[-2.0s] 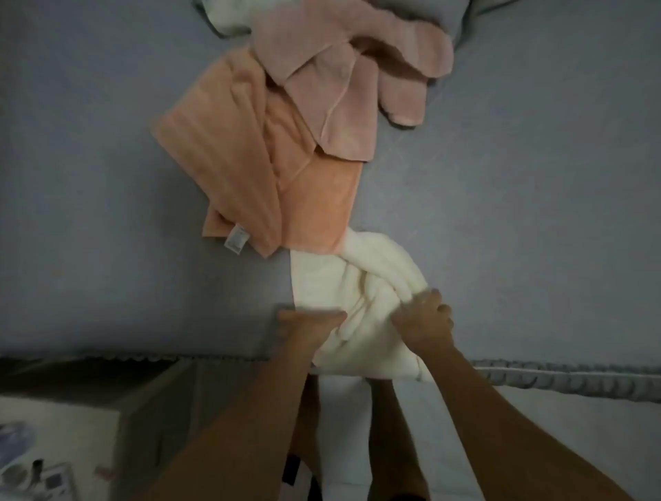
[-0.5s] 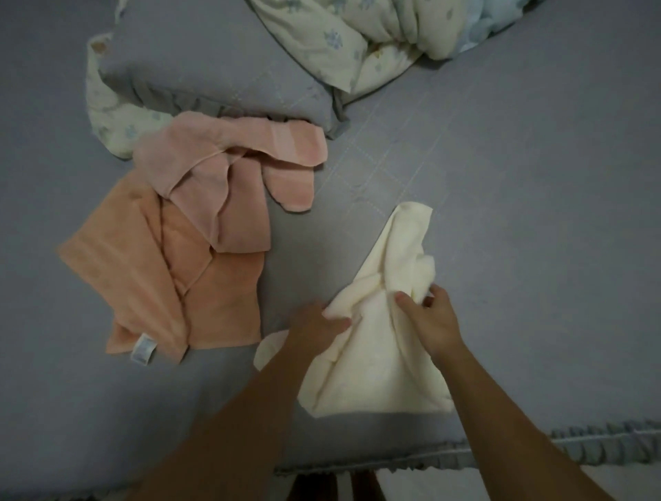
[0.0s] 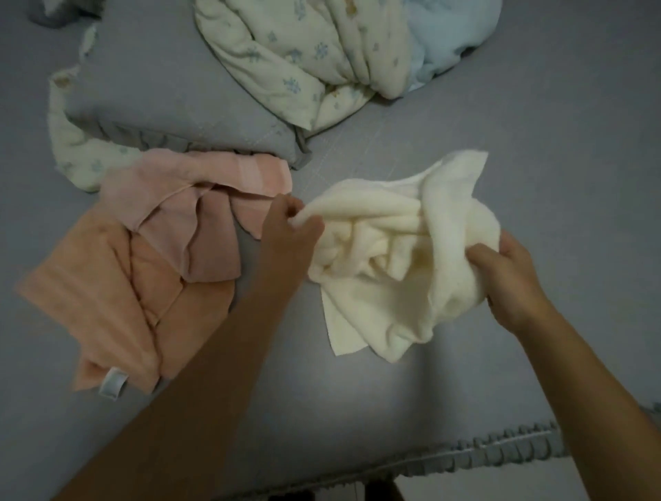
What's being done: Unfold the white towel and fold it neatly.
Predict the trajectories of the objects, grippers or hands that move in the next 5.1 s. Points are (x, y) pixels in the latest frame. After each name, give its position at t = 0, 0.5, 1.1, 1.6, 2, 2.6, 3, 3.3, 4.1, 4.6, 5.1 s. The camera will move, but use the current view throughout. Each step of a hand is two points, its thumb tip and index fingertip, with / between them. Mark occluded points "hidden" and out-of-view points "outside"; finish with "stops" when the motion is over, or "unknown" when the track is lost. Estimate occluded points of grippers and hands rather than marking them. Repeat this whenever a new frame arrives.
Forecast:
white towel: (398, 253) (368, 314) (366, 303) (355, 317) (359, 315) (369, 293) (376, 290) (394, 249) (382, 256) (377, 279) (379, 304)
left hand: (314, 220)/(308, 213) (306, 310)/(286, 296) (290, 307)/(289, 314) (308, 292)/(300, 287) (318, 233)/(312, 226) (292, 238)/(290, 225) (311, 215)/(316, 212) (321, 154)/(327, 155) (333, 392)/(323, 346) (316, 381)/(305, 365) (298, 422)/(294, 424)
right hand: (468, 253)/(458, 229) (436, 334)/(428, 337) (449, 307)/(451, 294) (432, 314)/(423, 326) (423, 302)/(419, 308) (452, 265)/(460, 262) (428, 218)/(427, 233) (500, 157)/(494, 150) (407, 347)/(416, 331) (386, 382)/(388, 377) (436, 443)/(449, 463)

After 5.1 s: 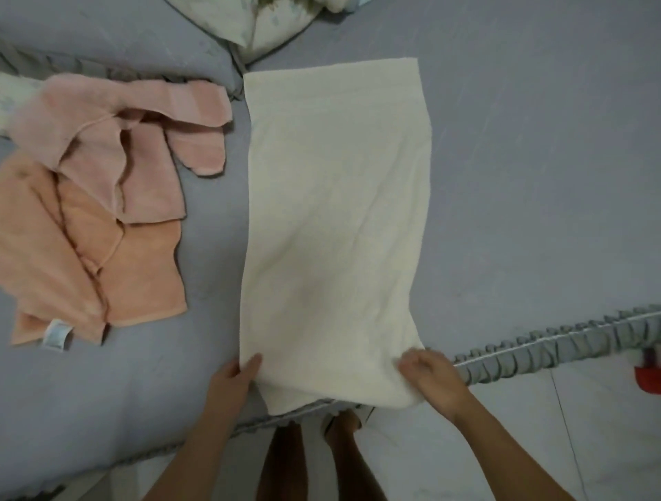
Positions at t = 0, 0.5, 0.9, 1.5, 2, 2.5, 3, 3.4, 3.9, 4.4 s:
white towel: (336, 232) (346, 246) (350, 249) (353, 241) (353, 223) (349, 201) (350, 195) (350, 164) (349, 176) (347, 173)
left hand: (259, 358)/(257, 361) (250, 418)/(253, 410) (264, 403)/(273, 400) (271, 401)/(286, 379) (254, 291)/(244, 317) (263, 188)/(265, 205) (267, 156)/(261, 152) (250, 56)/(249, 60) (260, 86)/(251, 82) (272, 222)/(272, 223)
right hand: (398, 363)/(411, 379) (460, 365)/(461, 378) (458, 358)/(457, 365) (466, 368)/(469, 359) (455, 329)/(442, 300) (428, 220)/(434, 234) (430, 159)/(431, 169) (433, 65)/(434, 80) (430, 93)/(431, 103) (434, 227)/(429, 237)

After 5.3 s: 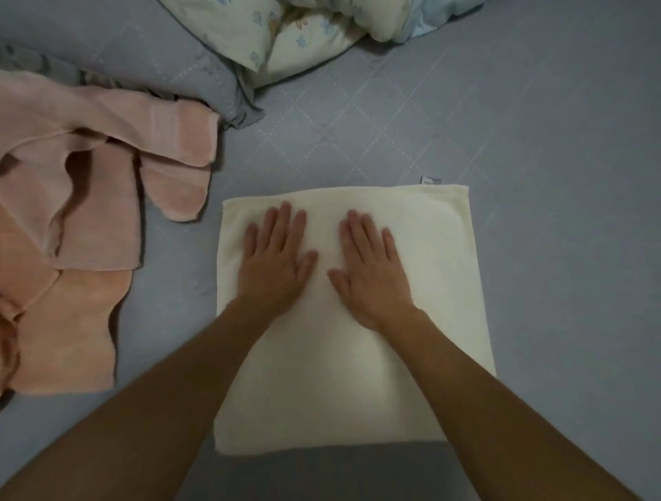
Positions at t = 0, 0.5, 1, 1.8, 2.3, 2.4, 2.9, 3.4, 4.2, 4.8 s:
white towel: (349, 315) (349, 315) (349, 315) (354, 310) (346, 336) (346, 338) (342, 340) (334, 324) (334, 337) (336, 337)
left hand: (308, 257)/(298, 218) (342, 293)/(337, 253) (291, 356)/(278, 311) (243, 471)/(252, 437) outside/(239, 483) outside/(234, 490) (194, 340)/(197, 332) (205, 316)/(193, 309) (184, 325)/(188, 332) (210, 340)/(203, 326)
right hand: (338, 269)/(351, 226) (351, 292)/(370, 249) (432, 336)/(465, 299) (495, 460)/(472, 432) (487, 471)/(459, 428) (485, 472)/(461, 445) (468, 278)/(456, 266) (433, 265)/(448, 259) (445, 269)/(446, 274) (435, 273)/(442, 265)

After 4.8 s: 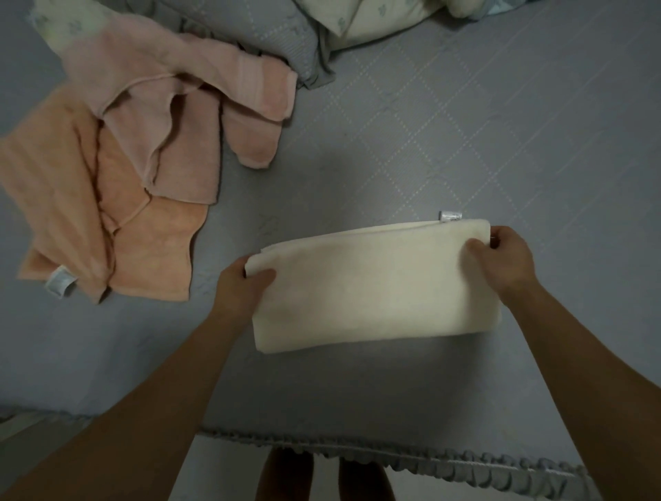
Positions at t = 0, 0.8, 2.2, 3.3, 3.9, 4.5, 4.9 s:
white towel: (372, 286) (375, 276) (374, 261) (361, 270) (360, 253) (368, 242) (363, 250)
left hand: (271, 271)/(266, 259) (257, 251)/(258, 251) (307, 297)/(295, 293) (292, 309)/(303, 289) (326, 255)/(326, 229) (342, 204)/(334, 194) (337, 214)/(338, 203)
right hand: (471, 242)/(478, 235) (483, 251)/(487, 259) (462, 219)/(457, 218) (418, 341)/(411, 302) (398, 252)/(399, 236) (426, 209)/(426, 210) (407, 226)/(417, 217)

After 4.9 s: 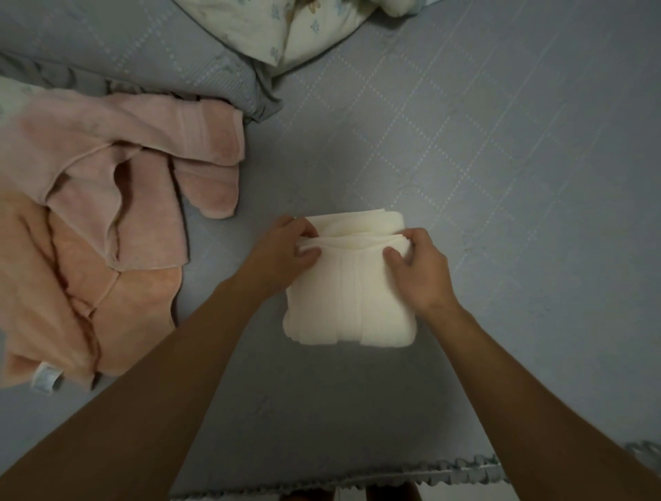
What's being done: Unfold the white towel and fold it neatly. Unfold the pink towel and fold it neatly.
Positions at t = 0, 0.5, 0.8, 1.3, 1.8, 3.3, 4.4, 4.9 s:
white towel: (349, 281) (350, 267) (343, 266) (343, 266) (350, 281) (374, 164) stops
pink towel: (119, 165) (119, 165) (119, 165) (119, 165) (119, 165) (119, 165) (163, 217) (225, 316)
left hand: (315, 250)/(314, 238) (307, 217)/(308, 213) (317, 233)/(304, 200) (321, 255)/(299, 220) (299, 274)/(303, 284) (316, 216)/(318, 221) (148, 322)/(126, 332) (196, 315)/(216, 295)
right hand: (388, 247)/(396, 235) (389, 212)/(395, 206) (358, 241)/(375, 198) (376, 245)/(403, 210) (399, 267)/(395, 272) (424, 189)/(421, 188) (202, 258)/(201, 271) (241, 368)/(237, 346)

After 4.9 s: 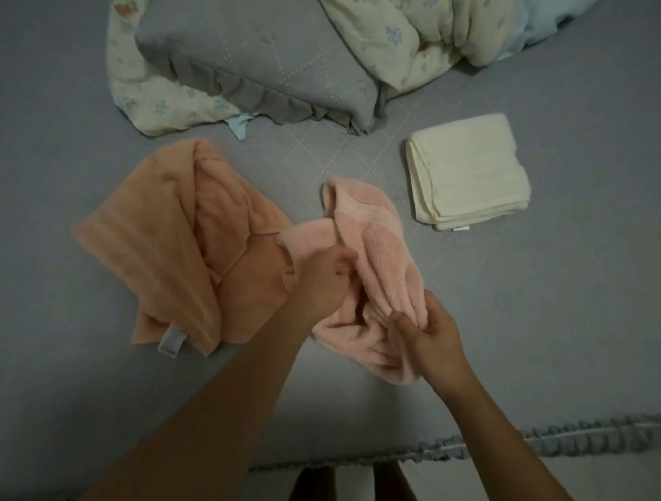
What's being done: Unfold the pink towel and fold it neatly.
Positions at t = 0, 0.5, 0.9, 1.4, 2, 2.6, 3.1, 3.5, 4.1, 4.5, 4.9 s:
pink towel: (364, 279) (479, 350) (489, 372) (548, 421) (542, 421) (553, 338) (441, 407) (441, 394) (436, 359) (437, 359) (408, 353)
left hand: (346, 274)/(359, 260) (428, 353)/(412, 366) (404, 356)/(404, 350) (463, 424)/(455, 435) (461, 366)/(466, 380) (382, 418)/(400, 429) (364, 492)/(366, 480) (349, 339)/(338, 324) (340, 260)/(341, 236) (401, 302)/(395, 293) (322, 333)/(301, 318)
right hand: (394, 315)/(396, 294) (551, 328)/(510, 316) (562, 359)/(518, 347) (612, 378)/(569, 368) (613, 356)/(556, 361) outside (534, 416)/(539, 422) (520, 346)/(521, 341) (476, 314)/(484, 316) (486, 317)/(499, 330) (439, 317)/(430, 303)

